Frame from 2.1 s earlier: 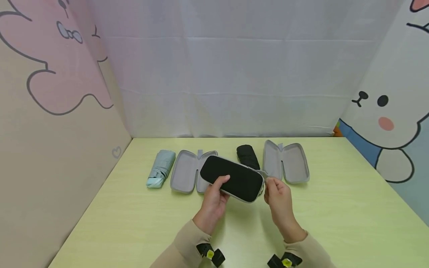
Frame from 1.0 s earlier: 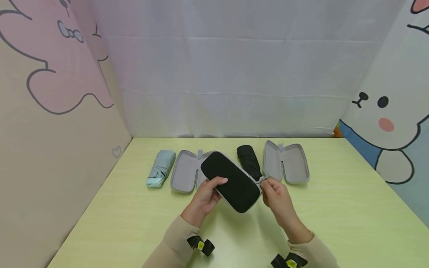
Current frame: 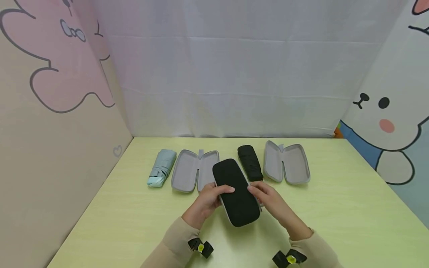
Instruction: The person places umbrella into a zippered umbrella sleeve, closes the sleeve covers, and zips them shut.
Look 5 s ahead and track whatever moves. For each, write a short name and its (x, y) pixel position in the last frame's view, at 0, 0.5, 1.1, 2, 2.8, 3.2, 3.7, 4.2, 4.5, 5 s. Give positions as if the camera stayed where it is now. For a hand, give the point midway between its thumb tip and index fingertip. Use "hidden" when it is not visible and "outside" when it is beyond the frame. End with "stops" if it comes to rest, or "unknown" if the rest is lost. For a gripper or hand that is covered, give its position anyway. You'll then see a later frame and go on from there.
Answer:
black zippered case: (236, 192) (258, 204) (273, 216) (274, 223) stops
left hand: (232, 187) (251, 195) (262, 207) (263, 216) (255, 207) (246, 176) (244, 161) (246, 157) (245, 162) (244, 162)
right hand: (248, 187) (260, 197) (275, 214) (278, 221) (279, 207) (269, 166) (255, 159) (260, 153) (272, 150) (307, 149)

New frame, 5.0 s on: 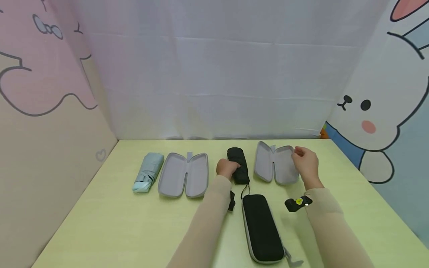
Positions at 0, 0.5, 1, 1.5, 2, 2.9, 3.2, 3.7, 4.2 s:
black folded umbrella: (238, 165) (235, 163) (234, 156) (235, 153) (242, 151) (251, 149) (251, 157) (249, 164) (248, 167)
beige zippered case with gray lining: (276, 163) (276, 163) (275, 164) (271, 166) (268, 167) (263, 169) stops
left hand: (233, 164) (229, 162) (228, 155) (232, 152) (239, 150) (245, 148) (247, 154) (244, 161) (245, 166)
right hand: (295, 151) (301, 167) (296, 171) (292, 173) (288, 172) stops

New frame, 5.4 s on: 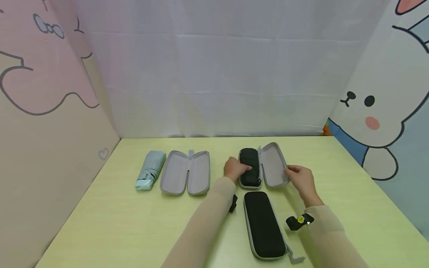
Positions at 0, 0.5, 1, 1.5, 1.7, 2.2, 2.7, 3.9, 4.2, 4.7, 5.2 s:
black folded umbrella: (250, 167) (252, 167) (253, 168) (255, 168) (255, 168) (257, 170) (257, 174) hidden hidden hidden hidden
left hand: (244, 165) (238, 158) (237, 158) (239, 159) (241, 159) (245, 160) (248, 161) (249, 164) (247, 165) stops
right hand: (285, 168) (284, 165) (281, 162) (275, 159) (272, 160) (265, 165) (262, 170) (260, 172) (275, 161) (270, 169) (267, 168)

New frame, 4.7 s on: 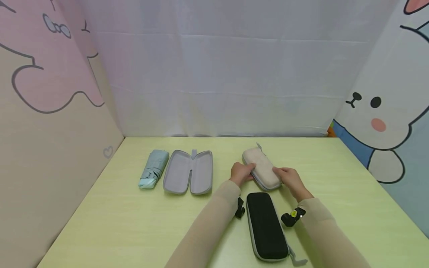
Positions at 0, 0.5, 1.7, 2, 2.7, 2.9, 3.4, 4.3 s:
beige zippered case with gray lining: (261, 168) (261, 168) (253, 156) (250, 159) (254, 161) stops
left hand: (250, 166) (248, 164) (249, 153) (246, 155) (250, 158) stops
right hand: (273, 170) (270, 168) (264, 158) (259, 161) (268, 153) (268, 153) (268, 153) (269, 158)

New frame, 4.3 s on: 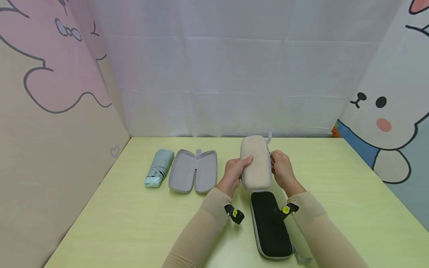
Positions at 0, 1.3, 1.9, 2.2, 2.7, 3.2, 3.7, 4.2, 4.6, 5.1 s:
beige zippered case with gray lining: (256, 163) (253, 162) (252, 160) (251, 161) (251, 160) (252, 160) (251, 160) (250, 159) stops
left hand: (251, 159) (247, 156) (245, 155) (246, 155) (245, 155) (245, 155) (244, 155) stops
right hand: (273, 157) (269, 161) (267, 162) (267, 163) (267, 164) (267, 165) stops

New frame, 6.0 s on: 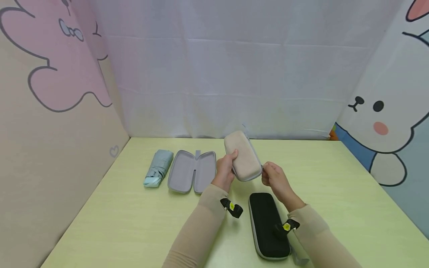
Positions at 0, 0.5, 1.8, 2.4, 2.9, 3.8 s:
right hand: (263, 170) (264, 170) (274, 163) (270, 165) (270, 167) (265, 169)

